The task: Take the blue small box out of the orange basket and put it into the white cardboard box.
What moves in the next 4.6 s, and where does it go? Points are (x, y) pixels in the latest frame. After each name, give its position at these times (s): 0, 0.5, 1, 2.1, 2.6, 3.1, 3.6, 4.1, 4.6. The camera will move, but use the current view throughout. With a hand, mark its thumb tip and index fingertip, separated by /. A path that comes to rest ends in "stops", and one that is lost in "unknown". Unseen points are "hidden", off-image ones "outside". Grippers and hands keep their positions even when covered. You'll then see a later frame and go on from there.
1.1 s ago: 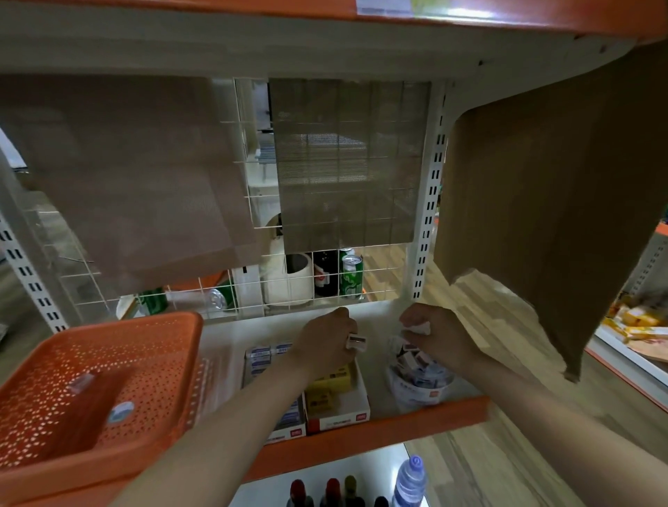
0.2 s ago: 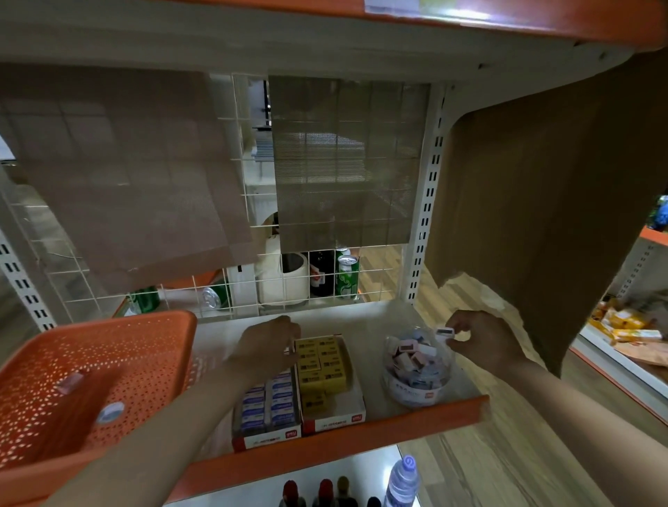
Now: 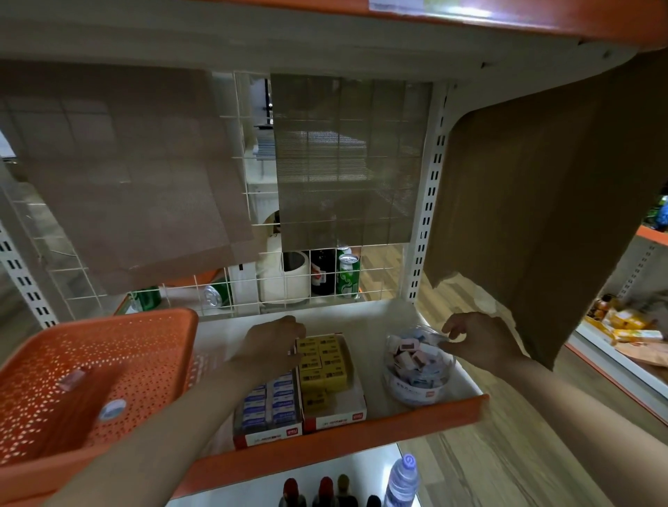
small pale wrapped eraser: (72, 379) (72, 379) hidden hidden (114, 359) (234, 329) (319, 324) (379, 314) (434, 332)
left hand: (307, 344)/(310, 329) (270, 342)/(273, 322) (93, 350)/(100, 338) (75, 379)/(88, 379) (116, 354)/(133, 315) (229, 331)/(238, 323) (321, 334)/(313, 317) (301, 326)/(306, 295) (261, 329)/(268, 300)
right hand: (438, 343)/(442, 338) (414, 320)/(414, 328) (213, 311)/(216, 314) (136, 348)/(136, 356) (152, 343)/(144, 326) (290, 320)/(285, 302) (325, 341)/(324, 320) (378, 327)/(384, 318) (434, 338)/(439, 334)

